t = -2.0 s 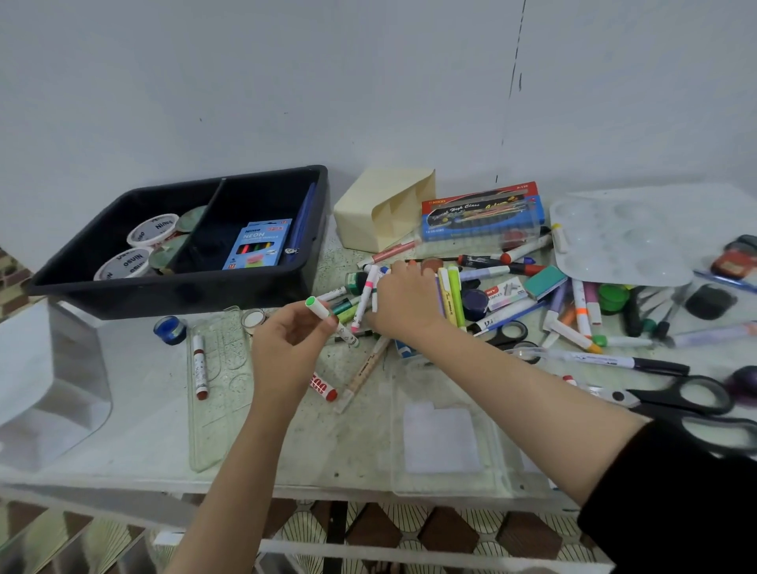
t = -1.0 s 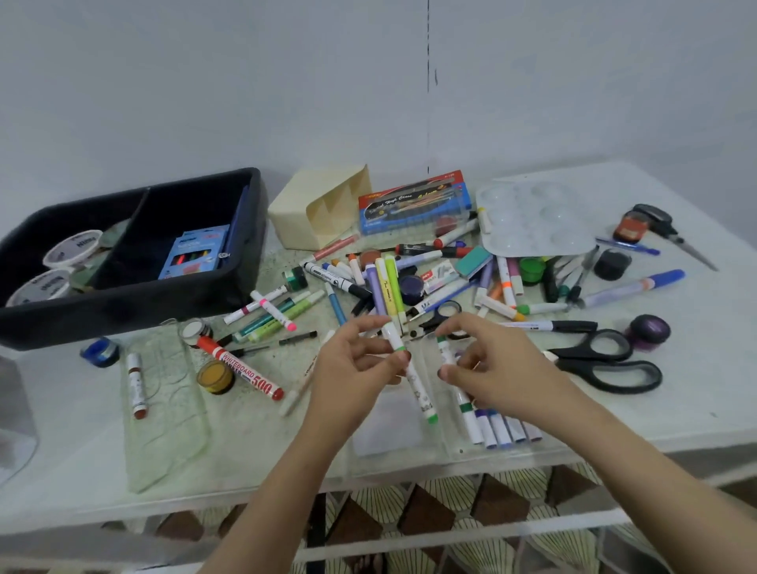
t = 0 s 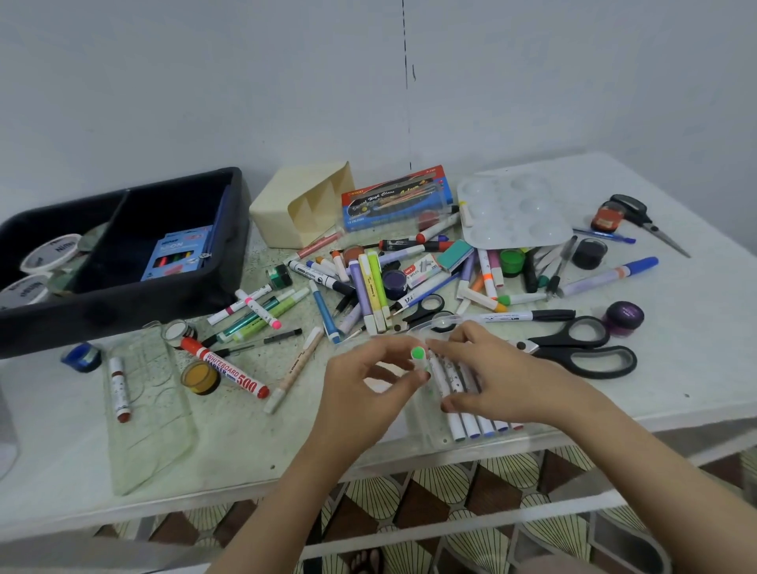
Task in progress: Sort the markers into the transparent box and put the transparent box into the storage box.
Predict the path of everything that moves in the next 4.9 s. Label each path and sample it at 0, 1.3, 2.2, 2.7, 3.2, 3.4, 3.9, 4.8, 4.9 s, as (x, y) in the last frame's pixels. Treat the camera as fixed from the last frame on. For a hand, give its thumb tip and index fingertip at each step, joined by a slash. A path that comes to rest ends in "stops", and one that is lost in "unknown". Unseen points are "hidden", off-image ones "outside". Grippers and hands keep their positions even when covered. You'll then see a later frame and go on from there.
white marker with light green band: (420, 359) (435, 402) (429, 411) stops
white marker with dark green band: (446, 396) (440, 412) stops
white marker with pink band: (258, 309) (258, 309) (258, 309) (258, 309) (233, 298) (237, 297) (243, 283) (386, 401) (387, 406)
white marker with maroon band: (238, 307) (238, 307) (238, 307) (238, 307) (234, 298) (239, 297) (232, 296) (358, 400) (367, 406)
left hand: (423, 367)/(428, 348) (453, 414)/(432, 336) (443, 415)/(423, 340) (253, 334)/(257, 315) (215, 307)/(215, 316) (223, 306)/(221, 308) (223, 314)/(228, 305) (380, 426)/(371, 336) (390, 433)/(377, 343)
right hand: (431, 399)/(417, 326) (440, 417)/(417, 336) (454, 418)/(427, 336) (365, 331)/(366, 309) (279, 299)/(290, 300) (281, 306)/(298, 297) (294, 284)/(296, 278) (392, 355)/(393, 347) (390, 358)/(391, 350)

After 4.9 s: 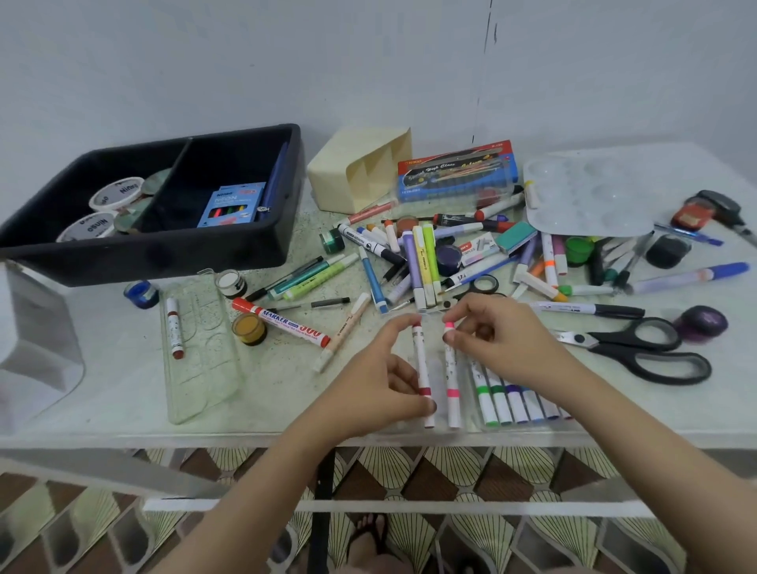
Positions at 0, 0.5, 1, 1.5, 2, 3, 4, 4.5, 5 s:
white marker with brown band: (174, 328) (174, 328) (174, 328) (174, 328) (174, 328) (174, 328) (174, 328) (170, 311) (258, 264)
left hand: (437, 406)/(431, 314) (454, 407)/(436, 314) (455, 407)/(436, 312) (453, 407)/(434, 313) (452, 406)/(432, 315) (459, 405)/(442, 319) (309, 314)/(313, 291) (184, 339)/(166, 341) (280, 291)/(282, 294)
right hand: (442, 332)/(444, 324) (439, 338)/(441, 318) (437, 352)/(433, 314) (447, 401)/(425, 338) (447, 401)/(430, 342) (452, 402)/(435, 341) (463, 404)/(440, 326) (458, 405)/(437, 325) (468, 395)/(448, 327)

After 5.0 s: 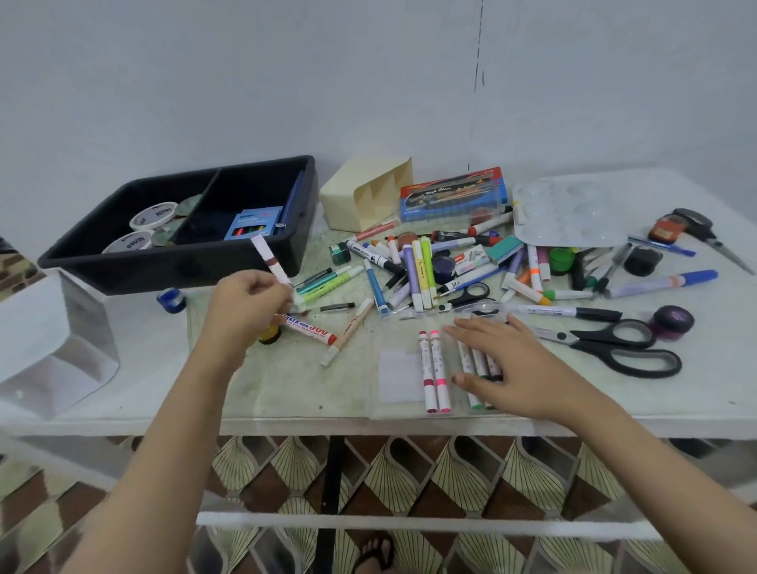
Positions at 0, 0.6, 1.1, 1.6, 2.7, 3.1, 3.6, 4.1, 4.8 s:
white marker with brown band: (276, 267) (412, 371) (417, 373) (418, 372) (409, 368) (405, 360) (404, 363) (414, 375) (416, 372)
left hand: (294, 288)/(296, 290) (419, 374)/(409, 318) (429, 392)/(423, 323) (428, 393)/(424, 323) (400, 354)/(413, 328) (421, 379)/(404, 316) (419, 395)/(416, 313) (424, 413)/(423, 332) (429, 405)/(426, 325)
right hand: (455, 375)/(440, 322) (463, 381)/(447, 331) (464, 380)/(449, 330) (465, 380)/(449, 330) (464, 380)/(447, 331) (464, 391)/(448, 331) stops

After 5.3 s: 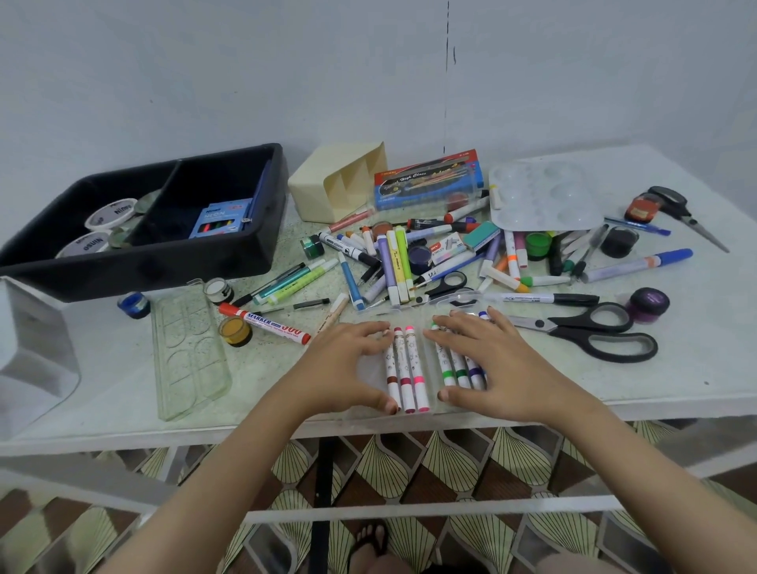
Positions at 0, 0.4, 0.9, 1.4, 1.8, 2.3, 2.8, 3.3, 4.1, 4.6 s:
white marker with yellow band: hidden hidden hidden hidden hidden (573, 206) (573, 206) (565, 223) (660, 179) (595, 210)
white paint palette: (545, 196) (545, 196) (545, 196) (545, 196) (548, 186) (476, 202) (403, 244) stops
left hand: (404, 403)/(401, 323) (407, 395)/(401, 325) (413, 354)/(401, 309) (427, 303)/(407, 250) (426, 301)/(407, 249) (397, 256)/(387, 219) (402, 290)/(382, 241) (438, 255)/(430, 225) (563, 217)/(553, 218) (489, 185)/(501, 174)
right hand: (438, 389)/(419, 324) (438, 392)/(421, 323) (443, 355)/(429, 308) (580, 210)/(587, 194) (595, 211)/(583, 196) (526, 234)/(515, 211) (454, 261)/(444, 249) (578, 228)/(555, 222) (669, 186)/(679, 158) (606, 204)/(620, 182)

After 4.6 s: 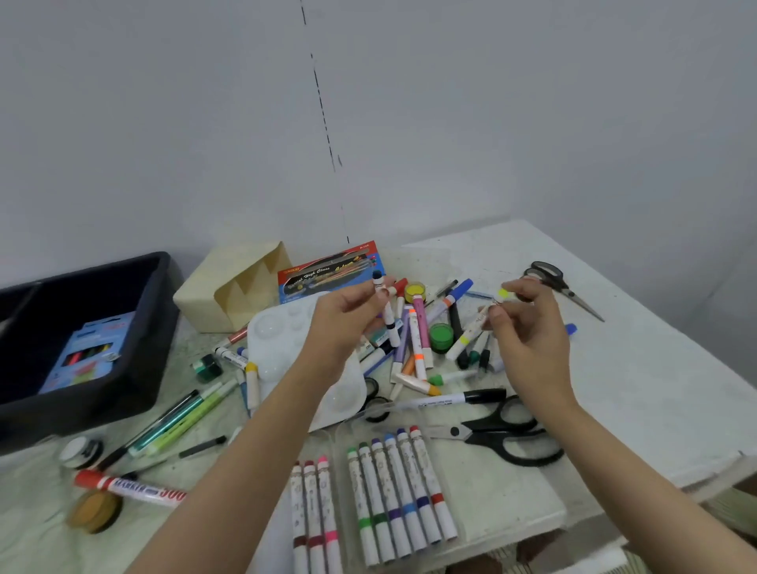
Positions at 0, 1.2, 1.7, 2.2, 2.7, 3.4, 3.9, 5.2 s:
white marker with yellow band: (475, 325) (280, 540) (277, 546) (279, 543) (282, 541) (284, 540) (297, 524) (297, 524)
white marker with black band: (386, 309) (268, 533) (257, 549) (256, 553) (261, 549) (257, 555) (266, 552) (266, 552)
left hand: (378, 298)/(388, 285) (259, 510)/(266, 452) (271, 570)/(271, 459) outside/(270, 462) outside/(277, 458) outside/(272, 462) outside/(268, 469) (291, 566)/(281, 463)
right hand: (487, 310)/(494, 291) (266, 490)/(266, 462) (259, 570)/(252, 464) (259, 570)/(258, 475) (259, 567)/(260, 486) outside/(258, 466) (265, 572)/(260, 464) (403, 351)/(416, 334)

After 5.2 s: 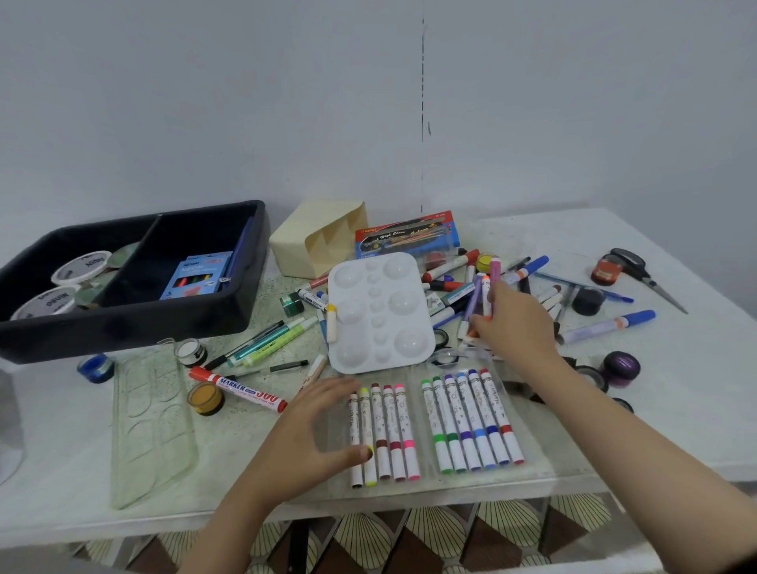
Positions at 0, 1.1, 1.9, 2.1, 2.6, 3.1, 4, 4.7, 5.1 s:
white marker with orange band: (486, 299) (341, 448) (345, 442) (345, 442) (345, 442) (345, 442) hidden hidden hidden
transparent hinged marker box: (422, 428) (422, 428) (422, 428) (422, 428) (427, 442) (379, 444) (369, 444) (405, 441) (402, 440)
left hand: (375, 457)/(366, 380) (350, 501)/(320, 381) (350, 507)/(321, 388) (352, 511)/(322, 390) (357, 522)/(321, 398) (356, 525)/(323, 401) (323, 406)/(337, 372) (352, 420)/(378, 387) (343, 442)/(366, 410)
right hand: (476, 309)/(490, 296) (321, 435)/(320, 386) (424, 397)/(420, 361) (487, 402)/(491, 362) (489, 390)/(496, 346) (345, 483)/(354, 408) (365, 511)/(355, 462) (444, 500)/(422, 451) (448, 485)/(425, 441)

